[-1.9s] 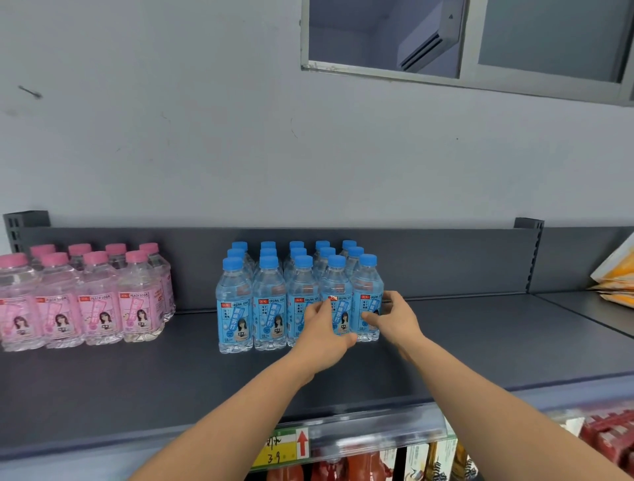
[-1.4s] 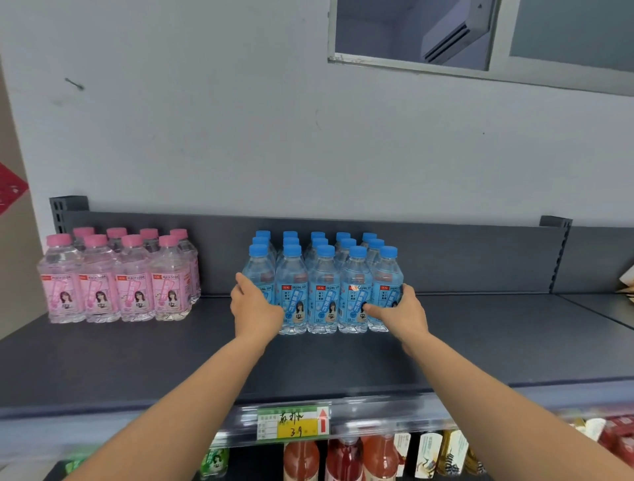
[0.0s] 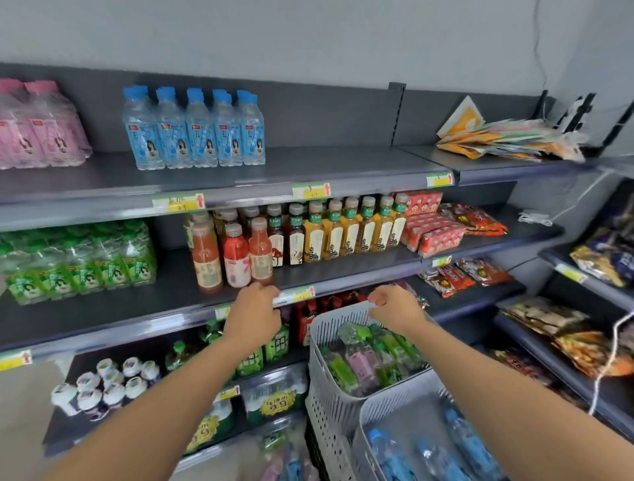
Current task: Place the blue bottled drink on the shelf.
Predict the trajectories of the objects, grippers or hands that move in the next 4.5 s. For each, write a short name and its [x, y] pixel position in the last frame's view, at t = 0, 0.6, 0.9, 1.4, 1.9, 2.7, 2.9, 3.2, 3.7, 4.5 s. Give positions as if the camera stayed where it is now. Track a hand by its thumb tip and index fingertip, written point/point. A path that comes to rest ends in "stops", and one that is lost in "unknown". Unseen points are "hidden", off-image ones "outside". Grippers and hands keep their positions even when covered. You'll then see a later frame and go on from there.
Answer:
blue-label water bottle: [443, 462] [443, 462] [443, 462] [453, 479] [448, 475] [382, 403] [322, 386] [249, 331] [186, 207] [61, 107]
blue-label water bottle: [473, 443] [473, 443] [473, 443] [471, 445] [462, 455] [412, 382] [361, 363] [306, 313] [242, 198] [145, 136]
left hand: [274, 306]/[277, 290] [389, 404]/[389, 390] [437, 439]/[430, 431] outside [452, 467]/[442, 472] [385, 395]/[373, 385] [324, 378]/[315, 368] [254, 322]/[247, 314] [189, 203]/[187, 201] [69, 105]/[71, 105]
right hand: [373, 307]/[369, 300] [467, 414]/[457, 406] [487, 430]/[488, 429] [476, 452]/[479, 448] [458, 459]/[466, 463] [422, 405]/[402, 381] [366, 386]/[359, 362] [309, 332]/[311, 313] [242, 217]/[246, 202] [143, 151]/[157, 138]

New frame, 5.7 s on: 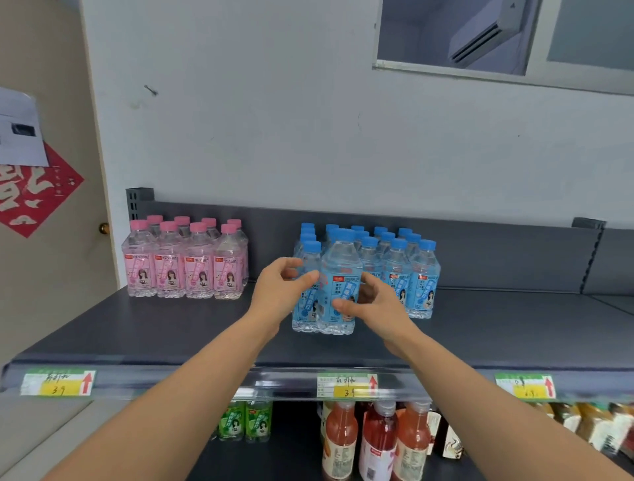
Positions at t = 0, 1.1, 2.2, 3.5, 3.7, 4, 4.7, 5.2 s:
left hand: [317, 275]/[304, 263] [314, 304]/[308, 278] [397, 392]/[385, 367] outside outside outside outside outside
right hand: [333, 303]/[341, 276] [333, 303]/[353, 281] [515, 456]/[517, 448] outside outside outside outside outside

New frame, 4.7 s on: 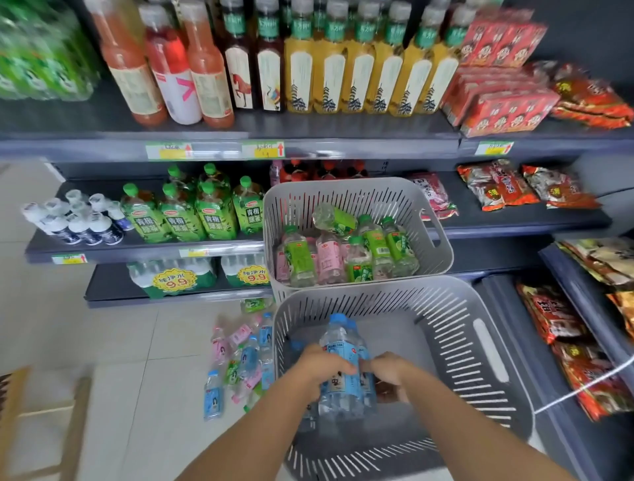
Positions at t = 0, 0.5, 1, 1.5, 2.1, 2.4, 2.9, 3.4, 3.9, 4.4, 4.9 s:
blue-label water bottle: [340, 367] [298, 296] [71, 180] outside outside outside outside outside outside outside outside
blue-label water bottle: [363, 367] [354, 301] [199, 191] outside outside outside outside outside outside outside outside
left hand: [353, 377]/[341, 363] [333, 297]/[322, 279] [97, 155]/[123, 171] outside outside outside outside outside outside outside outside
right hand: [354, 363]/[359, 374] [356, 301]/[352, 303] [209, 195]/[221, 199] outside outside outside outside outside outside outside outside

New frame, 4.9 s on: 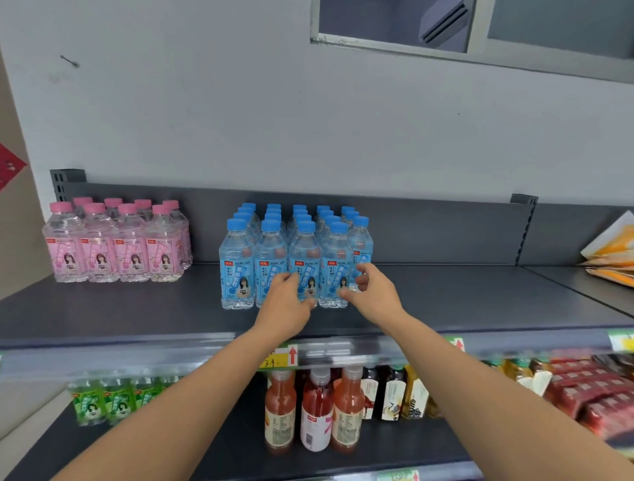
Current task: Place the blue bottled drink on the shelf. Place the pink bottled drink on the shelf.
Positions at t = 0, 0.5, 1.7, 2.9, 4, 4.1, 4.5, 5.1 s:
blue-label water bottle: hidden hidden outside outside outside outside [388, 452] [376, 282]
green-label water bottle: outside outside outside outside outside outside [287, 420] [286, 296]
left hand: [315, 294]/[295, 268] [396, 418]/[388, 387] outside outside outside outside [294, 416]/[308, 408] [297, 297]/[277, 276]
right hand: [340, 289]/[355, 266] [458, 431]/[456, 422] outside outside outside outside [369, 440]/[389, 415] [364, 275]/[386, 270]

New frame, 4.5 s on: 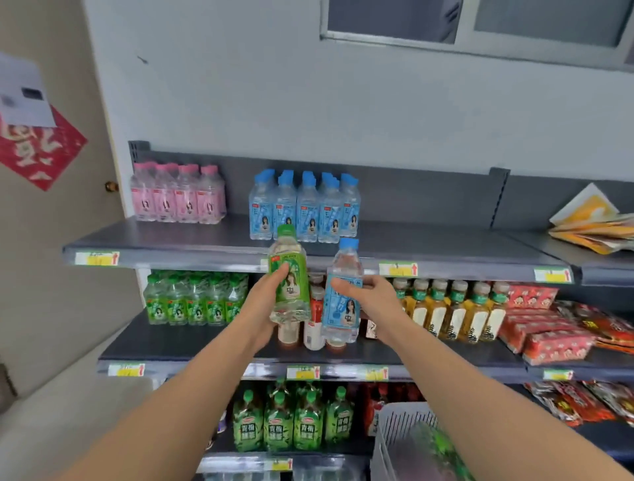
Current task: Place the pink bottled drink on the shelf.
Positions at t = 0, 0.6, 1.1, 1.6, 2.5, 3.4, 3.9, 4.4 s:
blue-label water bottle: [343, 292] [352, 214] stops
green-label water bottle: [288, 275] [289, 212] [281, 205] [282, 208] [275, 213] [168, 309] [126, 303] [122, 298]
left hand: [292, 265]/[300, 272] [298, 215]/[287, 207] [291, 210]/[284, 203] [291, 216]/[284, 207] [290, 225]/[283, 211] [187, 330]/[185, 306] [142, 325]/[139, 315] [138, 322]/[137, 309]
right hand: [331, 280]/[348, 281] [343, 208]/[360, 208] [348, 210]/[359, 208] [348, 211]/[360, 208] [309, 209]/[314, 211] [183, 314]/[192, 297] [143, 314]/[153, 300] [141, 309]/[147, 296]

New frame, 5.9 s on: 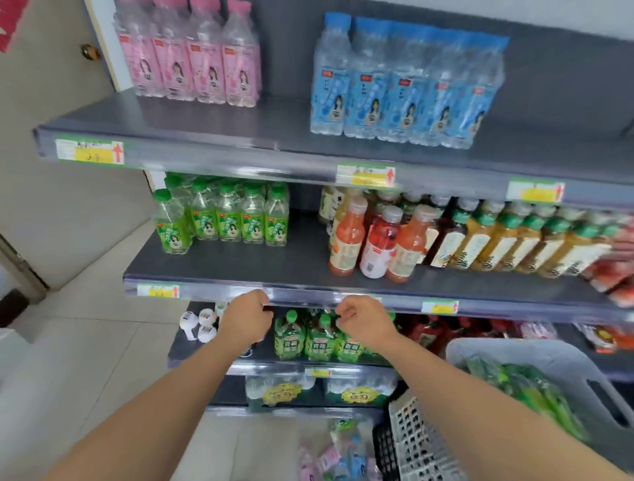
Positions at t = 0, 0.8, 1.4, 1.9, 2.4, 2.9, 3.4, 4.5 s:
green-label water bottle: hidden [558, 437] [534, 438] [536, 429] [527, 370] [440, 329] [322, 292] [157, 234]
green-label water bottle: hidden [557, 390] [534, 395] [531, 405] [545, 388] [472, 331] [368, 285] [210, 235]
left hand: [267, 311]/[265, 303] [508, 396]/[503, 388] [534, 436]/[518, 415] [540, 435]/[513, 403] [533, 371]/[511, 349] [444, 324]/[426, 302] [326, 287]/[311, 264] [169, 243]/[162, 224]
right hand: [341, 319]/[336, 315] [564, 416]/[555, 410] [539, 409]/[540, 403] [534, 409]/[543, 407] [540, 386]/[550, 383] [472, 341]/[481, 320] [369, 301]/[374, 271] [200, 250]/[218, 225]

